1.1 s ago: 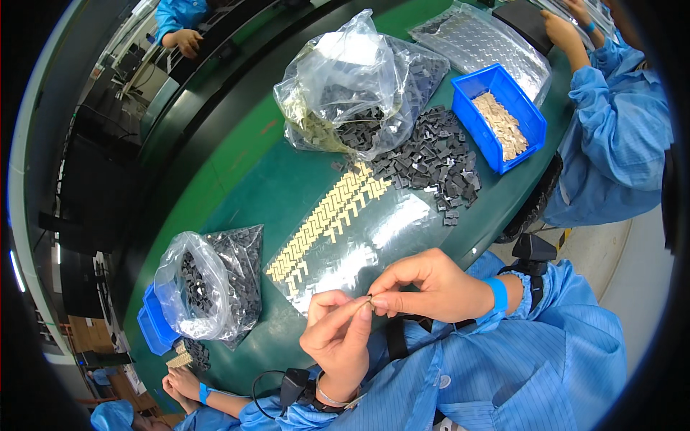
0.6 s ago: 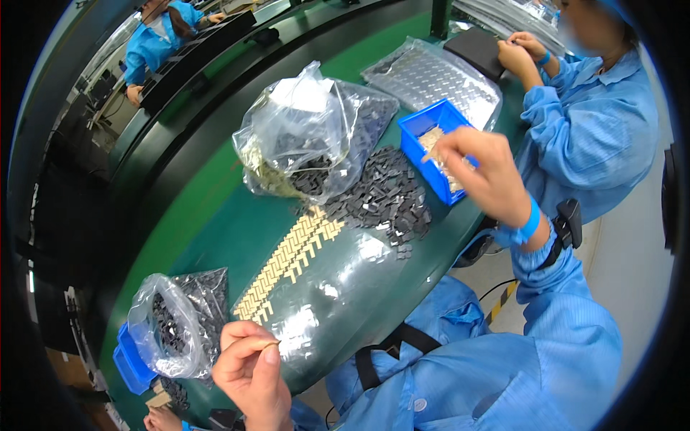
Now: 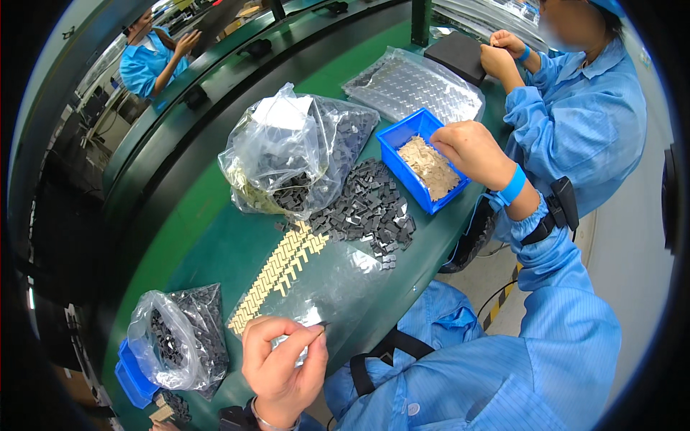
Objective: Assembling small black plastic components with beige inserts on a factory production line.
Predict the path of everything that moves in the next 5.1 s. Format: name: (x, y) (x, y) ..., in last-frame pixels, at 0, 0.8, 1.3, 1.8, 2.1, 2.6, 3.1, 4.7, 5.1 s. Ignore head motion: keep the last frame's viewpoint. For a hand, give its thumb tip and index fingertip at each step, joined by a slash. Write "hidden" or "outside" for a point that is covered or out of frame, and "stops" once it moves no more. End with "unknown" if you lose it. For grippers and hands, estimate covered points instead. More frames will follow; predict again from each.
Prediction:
small black plastic piece with beige insert: (321, 325) (356, 334) (348, 306) (361, 257) (355, 270) (326, 351) (321, 360) (334, 338) (334, 338)
small black plastic piece: hidden (285, 225) (285, 225) (274, 231) (279, 259) (303, 356) (313, 335) (331, 324) (332, 325)
left hand: (318, 336)/(314, 328) (344, 342)/(354, 335) (336, 313)/(327, 295) (282, 231)/(275, 220) (264, 237)/(262, 229) (311, 360)/(306, 343) (323, 340)/(316, 322) (337, 348)/(328, 328) (338, 348)/(329, 328)
right hand: (443, 144)/(438, 140) (363, 326)/(360, 324) (357, 306)/(360, 300) (369, 262)/(371, 260) (364, 279)/(362, 267) (336, 356)/(327, 344) (348, 355)/(328, 355) (346, 338)/(354, 333) (347, 338)/(352, 334)

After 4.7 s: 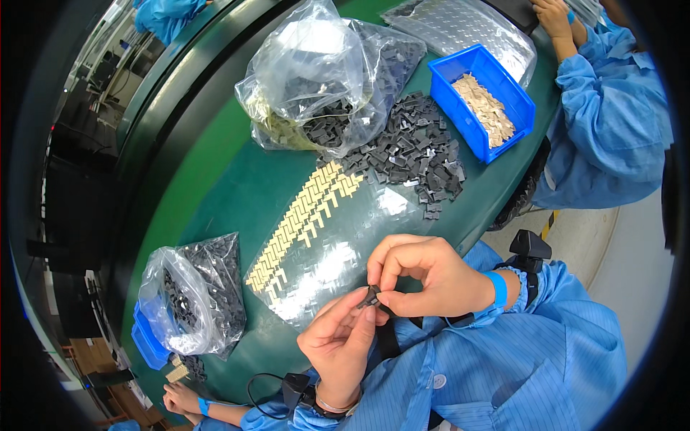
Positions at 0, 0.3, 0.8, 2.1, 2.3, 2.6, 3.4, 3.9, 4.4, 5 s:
small black plastic piece with beige insert: (369, 302) (369, 301) (370, 302) (371, 303) (371, 303) (368, 306) (374, 307) hidden hidden (380, 324)
small black plastic piece: (373, 291) (374, 291) (377, 292) (377, 292) (378, 292) (374, 296) hidden hidden hidden (401, 342)
left hand: (370, 312)/(363, 288) (371, 312)/(364, 288) (374, 313)/(365, 288) (367, 307)/(367, 294) (366, 307)/(366, 294) (364, 310)/(364, 297) (376, 314)/(354, 303) (387, 315)/(375, 300) (359, 319)/(367, 289) (358, 334)/(378, 316)
right hand: (383, 303)/(393, 297) (383, 302)/(391, 298) (384, 302)/(395, 296) (384, 306)/(394, 300) (384, 306)/(389, 300) (381, 311)/(385, 298) (386, 306)/(385, 301) (384, 306)/(400, 296) (370, 313)/(385, 300) (400, 321)/(378, 314)

